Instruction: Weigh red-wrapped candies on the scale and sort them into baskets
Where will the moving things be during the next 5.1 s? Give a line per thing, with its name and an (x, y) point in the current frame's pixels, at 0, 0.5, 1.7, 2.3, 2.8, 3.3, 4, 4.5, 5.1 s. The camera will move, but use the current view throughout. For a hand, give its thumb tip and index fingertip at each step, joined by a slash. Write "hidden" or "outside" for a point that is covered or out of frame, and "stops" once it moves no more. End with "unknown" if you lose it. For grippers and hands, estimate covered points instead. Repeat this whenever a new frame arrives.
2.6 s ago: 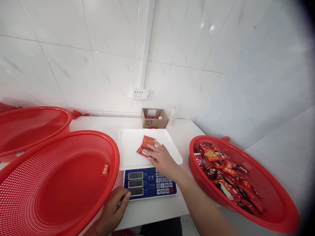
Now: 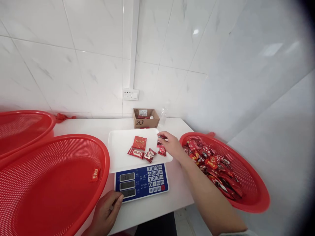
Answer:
round red plastic basket: (49, 187) (49, 187) hidden (82, 128) (82, 124) stops
narrow red candy with white label: (136, 153) (136, 153) (136, 153) (136, 153) (136, 153) (136, 153) (123, 132) (100, 130) hidden
small dark brown candy: (160, 140) (152, 145) stops
small crimson candy: (162, 151) (152, 152) (156, 149) stops
right hand: (158, 138)/(157, 136) (148, 144)/(148, 135) (173, 163)/(169, 160) (174, 174)/(170, 171) (172, 172)/(166, 170) (157, 162)/(155, 156) (157, 163)/(154, 157) (157, 165)/(154, 158) (157, 166)/(153, 159)

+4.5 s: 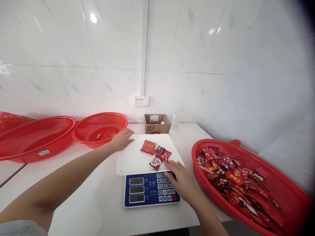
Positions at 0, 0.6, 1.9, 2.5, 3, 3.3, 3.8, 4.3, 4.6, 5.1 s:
square orange-red candy packet: (148, 147) (149, 149) (109, 135) stops
small crimson candy: (166, 155) (166, 155) (166, 155) (165, 151) (157, 147) (156, 147) (148, 143) (118, 126) hidden hidden
left hand: (135, 137)/(136, 133) (150, 154)/(152, 147) (159, 151)/(158, 142) (164, 156)/(164, 150) (157, 151)/(157, 146) (156, 150)/(156, 145) (149, 146)/(149, 142) (120, 129)/(120, 126) (115, 132)/(113, 128) (153, 165)/(162, 159)

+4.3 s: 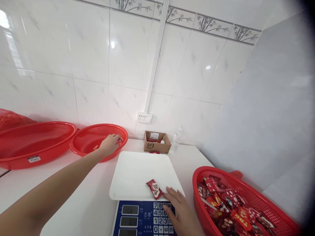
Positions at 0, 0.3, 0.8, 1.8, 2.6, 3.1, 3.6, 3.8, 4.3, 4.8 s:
dark red Sweet Sugar candy packet: (155, 189) (155, 189) (157, 189) (161, 197) (156, 194) (157, 203) (156, 203) (155, 205) (155, 208) (155, 202)
left hand: (121, 143)/(121, 140) (115, 145)/(114, 141) (151, 190)/(161, 184) (163, 207)/(164, 197) (157, 197)/(153, 198) (152, 203)/(150, 208) (153, 205)/(154, 203) (152, 204)/(156, 199) (151, 207)/(157, 198) (151, 202)/(152, 201)
right hand: (164, 204)/(162, 194) (164, 204)/(162, 194) (165, 204)/(162, 194) (164, 198)/(160, 202) (163, 195)/(156, 200) (166, 205)/(158, 210) (163, 207)/(159, 203) (162, 211)/(158, 204) (164, 217)/(157, 211) (161, 208)/(158, 206)

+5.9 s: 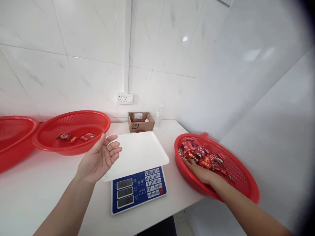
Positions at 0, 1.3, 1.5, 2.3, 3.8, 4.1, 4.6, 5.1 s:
dark red Sweet Sugar candy packet: hidden (163, 156) (139, 163) (137, 165) (134, 164) (128, 163) (132, 165) (135, 169)
left hand: (104, 138)/(115, 136) (133, 159)/(137, 157) (138, 164)/(140, 168) (131, 159)/(127, 172) (133, 161)/(136, 168) (123, 151)/(123, 165) (131, 160)/(131, 167) (137, 171)/(132, 175)
right hand: (183, 165)/(183, 157) (168, 153)/(170, 147) (143, 162)/(145, 152) (139, 163)/(138, 169) (139, 157)/(142, 169) (133, 163)/(136, 174) (135, 162)/(139, 174) (137, 162)/(140, 170)

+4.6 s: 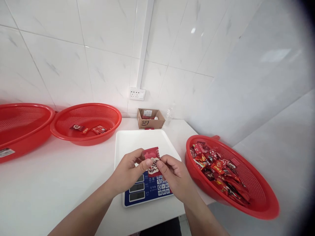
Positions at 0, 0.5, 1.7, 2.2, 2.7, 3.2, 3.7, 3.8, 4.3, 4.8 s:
dark red Sweet Sugar candy packet: (152, 162) (156, 167) (150, 162) (149, 160) (151, 148) (153, 143) (153, 141) (154, 142) (154, 140) (159, 145)
left hand: (153, 158)/(150, 165) (159, 169)/(152, 173) (154, 163)/(152, 165) (148, 158)/(150, 160) (156, 144)/(156, 149) (149, 135)/(149, 144) (158, 140)/(160, 142) (158, 141)/(159, 142) (155, 138)/(159, 140) (160, 142)/(160, 149)
right hand: (156, 160)/(160, 172) (159, 160)/(161, 168) (159, 156)/(157, 161) (159, 156)/(158, 160) (159, 144)/(157, 151) (160, 141)/(160, 153) (162, 141)/(158, 149) (163, 140)/(160, 147) (158, 145)/(160, 153) (165, 138)/(164, 146)

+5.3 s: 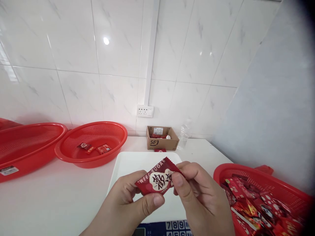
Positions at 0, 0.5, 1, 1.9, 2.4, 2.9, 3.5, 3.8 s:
dark red Sweet Sugar candy packet: (157, 178) (158, 175) (167, 182) (160, 185) (157, 187) (158, 189) (159, 192) (159, 193)
left hand: (167, 192)/(166, 198) (158, 185)/(156, 203) (163, 187)/(172, 185) (147, 178)/(151, 189) (154, 186)/(159, 187) (154, 189)/(158, 186) (155, 191)/(161, 194) (153, 191)/(159, 195)
right hand: (173, 169)/(172, 187) (176, 171)/(175, 192) (174, 170)/(178, 194) (164, 181)/(161, 184) (162, 184)/(159, 185) (161, 187)/(160, 190) (160, 190)/(159, 189) (161, 193)/(158, 195)

